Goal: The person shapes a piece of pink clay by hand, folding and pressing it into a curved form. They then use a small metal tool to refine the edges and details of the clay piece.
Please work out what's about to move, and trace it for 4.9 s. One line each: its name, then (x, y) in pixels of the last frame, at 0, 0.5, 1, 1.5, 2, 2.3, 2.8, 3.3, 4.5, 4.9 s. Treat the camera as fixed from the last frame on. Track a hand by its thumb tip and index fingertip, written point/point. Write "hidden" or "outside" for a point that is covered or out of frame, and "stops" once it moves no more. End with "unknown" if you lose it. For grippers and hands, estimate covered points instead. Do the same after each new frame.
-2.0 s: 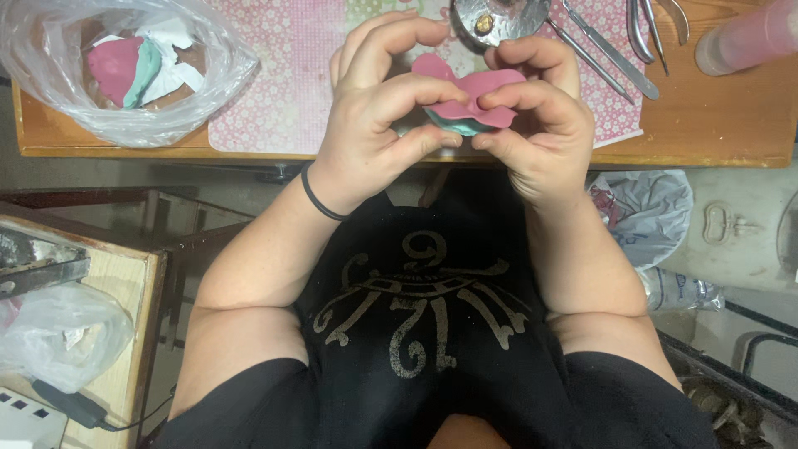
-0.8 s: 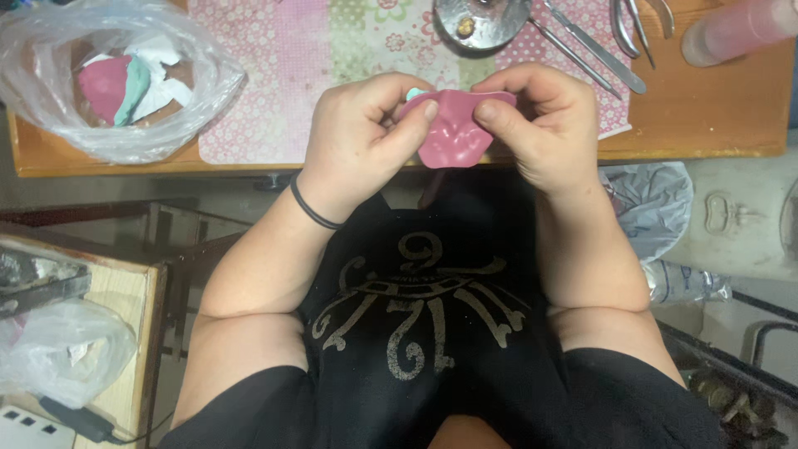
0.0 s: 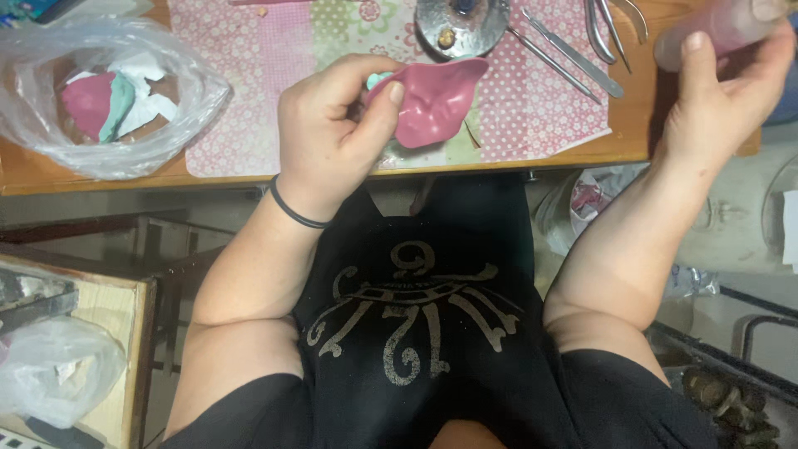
pink clay sheet on teal mold: (430, 99) (405, 83) (404, 94) (407, 94) (418, 124) (432, 132) (447, 160) (452, 161) (428, 127) (433, 148)
plastic torch bottle with pink liquid: (721, 27) (479, 132) (478, 123) (486, 119) (714, 52) (722, 42) (714, 47) stops
left hand: (394, 85)/(400, 74) (365, 69)/(369, 58) (366, 78)/(373, 72) (371, 77)/(377, 74) (387, 101)/(391, 104) (400, 112)/(406, 112) (426, 139)/(429, 142) (428, 168)/(449, 149) (431, 147)/(420, 123) (432, 158)/(441, 143)
right hand: (697, 39)/(752, 8) (456, 171)/(498, 101) (462, 150)/(498, 97) (472, 143)/(501, 95) (690, 49)/(758, 20) (720, 53)/outside (472, 140)/(477, 147) (471, 118)/(482, 154) (451, 142)/(463, 124) (472, 146)/(460, 128)

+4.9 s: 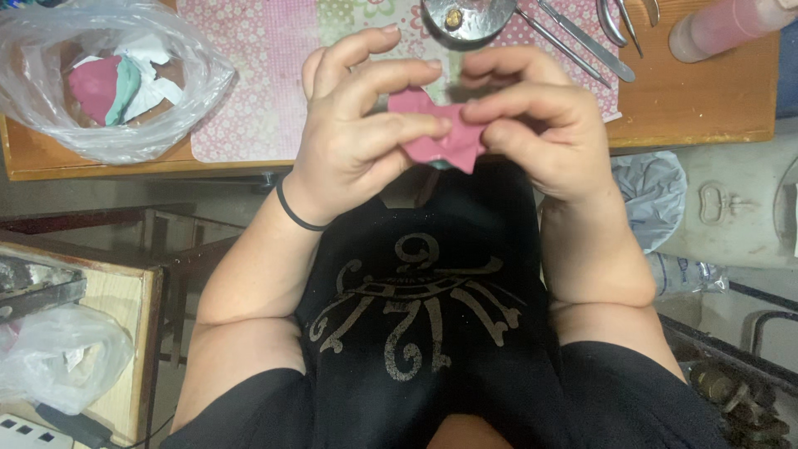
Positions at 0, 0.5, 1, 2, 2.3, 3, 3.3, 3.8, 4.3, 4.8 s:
pink clay sheet on teal mold: (441, 132) (448, 150) (452, 137) (429, 111) (413, 93) (409, 62) (401, 60) (409, 69) (407, 83) (436, 124)
plastic torch bottle with pink liquid: (732, 24) (732, 24) (732, 24) (736, 28) (667, 66) (462, 152) (458, 163) (486, 143) (722, 37) (715, 27)
left hand: (441, 143)/(450, 128) (457, 140)/(456, 148) (452, 119)/(463, 120) (443, 106)/(439, 71) (411, 79)/(403, 48) (403, 49)/(382, 35) (394, 44)/(369, 29) (396, 50)/(378, 27) (402, 60)/(386, 20) (436, 108)/(432, 53)
right hand: (481, 130)/(469, 112) (479, 133)/(496, 96) (476, 105)/(481, 123) (694, 20)/outside (628, 73)/(737, 31) (440, 181)/(474, 121) (439, 187)/(467, 137) (458, 165)/(491, 117) (689, 39)/(744, 19) (476, 155)/(531, 101)

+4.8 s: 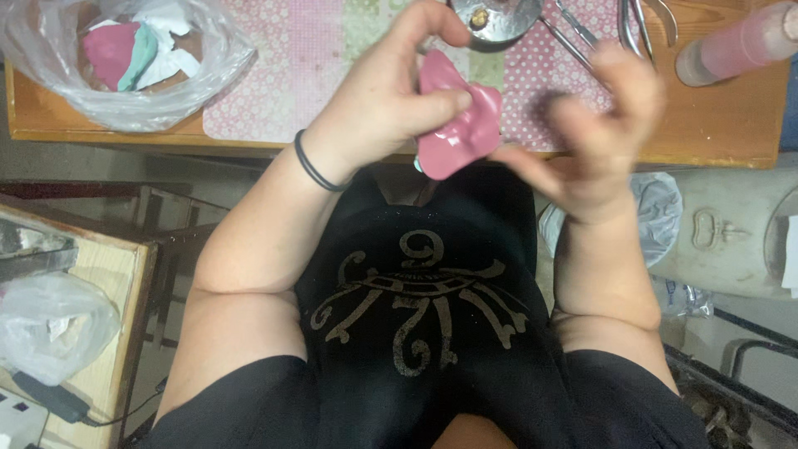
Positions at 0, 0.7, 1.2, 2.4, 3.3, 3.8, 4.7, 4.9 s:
pink clay sheet on teal mold: (459, 118) (467, 129) (474, 135) (469, 137) (443, 120) (426, 86) (409, 63) (415, 75)
flat-handled metal scalpel: (583, 30) (583, 30) (583, 30) (583, 30) (583, 30) (583, 30) (571, 121) (522, 123)
left hand: (460, 102)/(463, 47) (452, 137)/(458, 86) (467, 151)/(452, 123) (429, 131)/(439, 135) (435, 147)/(452, 99) (441, 101)/(443, 55) (423, 78)/(416, 22) (427, 87)/(422, 41)
right hand: (493, 155)/(555, 104) (462, 145)/(481, 127) (464, 147)/(473, 132) (470, 174)/(479, 149) (468, 127)/(487, 92) (639, 72)/(622, 40) (556, 94)/(547, 59) (487, 106)/(485, 97)

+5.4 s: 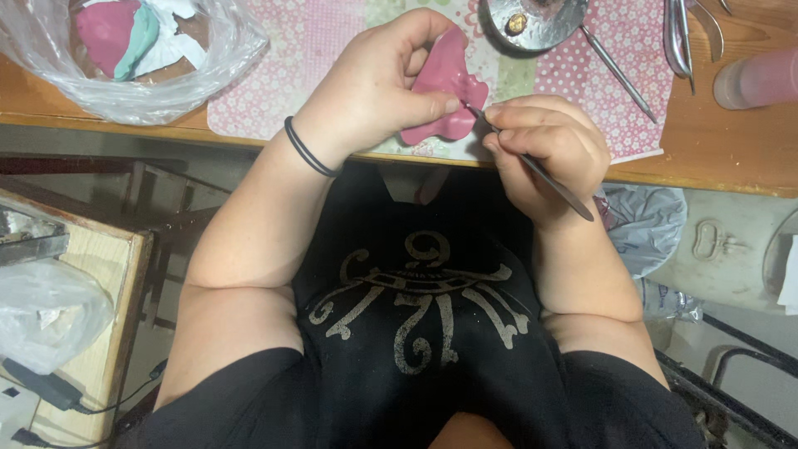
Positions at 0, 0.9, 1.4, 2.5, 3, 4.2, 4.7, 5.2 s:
pink clay sheet on teal mold: (446, 87) (448, 97) (434, 61) (444, 68) (444, 74) (461, 83) (454, 82) (454, 83)
flat-handled metal scalpel: (529, 161) (543, 155) (580, 148) (519, 155) (512, 157) (568, 198) (531, 173) (528, 170)
left hand: (458, 106)/(456, 62) (453, 112)/(460, 70) (442, 84)/(452, 35) (447, 86)/(452, 23) (436, 88)/(449, 29) (469, 109)/(470, 31) (466, 103)/(467, 34) (456, 100)/(466, 36)
right hand: (489, 133)/(509, 143) (496, 129)/(521, 142) (538, 126)/(565, 126) (477, 121)/(497, 137) (473, 129)/(497, 142) (528, 167)/(542, 153) (489, 143)/(516, 152) (485, 131)/(511, 152)

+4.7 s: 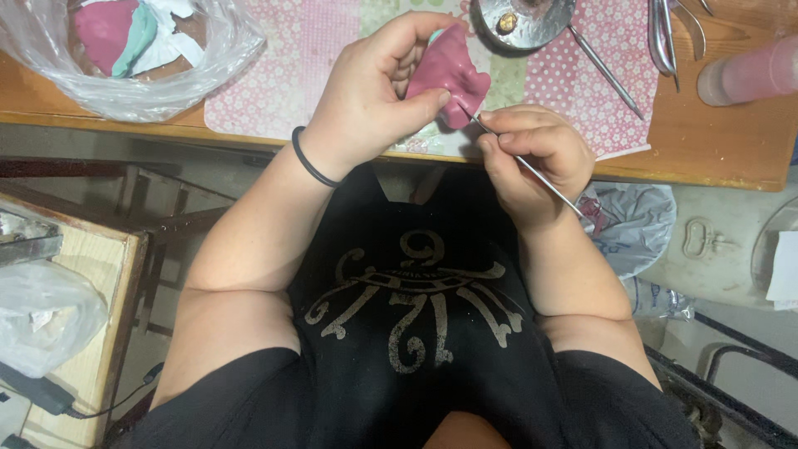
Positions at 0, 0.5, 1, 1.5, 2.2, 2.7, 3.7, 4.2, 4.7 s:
pink clay sheet on teal mold: (448, 77) (447, 79) (446, 76) (443, 79) (444, 72) (464, 90) (425, 17) (436, 38) (437, 39)
plastic torch bottle with pink liquid: (752, 72) (752, 72) (752, 72) (752, 72) (752, 72) (752, 72) (752, 72) (636, 100) (509, 116)
flat-handled metal scalpel: (524, 162) (521, 159) (537, 164) (526, 153) (588, 160) (598, 151) (664, 53) stops
left hand: (460, 98)/(460, 30) (450, 96)/(459, 33) (452, 97)/(456, 28) (452, 98)/(455, 35) (452, 92)/(449, 35) (475, 107)/(470, 33) (434, 25)/outside (433, 34)/outside (409, 13)/outside
right hand: (482, 137)/(509, 145) (478, 125)/(504, 146) (490, 130)/(515, 154) (482, 125)/(508, 136) (570, 107)/(552, 80) (531, 110)/(565, 95) (776, 98)/outside (609, 127)/(687, 73) (479, 142)/(532, 78)

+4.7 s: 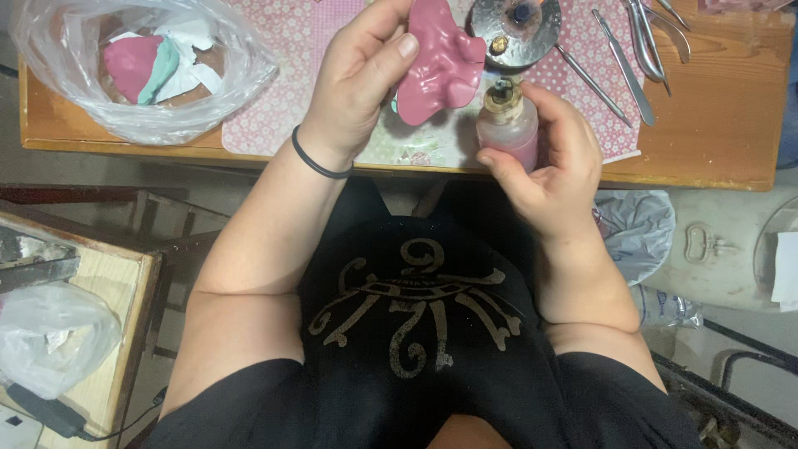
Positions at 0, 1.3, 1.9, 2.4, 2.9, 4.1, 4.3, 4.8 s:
pink clay sheet on teal mold: (439, 60) (451, 81) (450, 87) (445, 82) (442, 78) (427, 68) (419, 74) (430, 60)
plastic torch bottle with pink liquid: (507, 127) (760, 62) stops
left hand: (413, 38)/(441, 11) (454, 98)/(451, 26) (457, 103)/(459, 34) (449, 101)/(460, 30) (448, 99)/(457, 24) (450, 80)/(437, 19) (436, 86)/(433, 33) (445, 78)/(440, 21)
right hand: (480, 152)/(527, 92) (530, 170)/(541, 150) (492, 170)/(507, 155) (490, 166)/(498, 156) (466, 172)/(486, 163) (456, 108)/(463, 68) (462, 113)/(455, 77) (703, 71)/(705, 103)

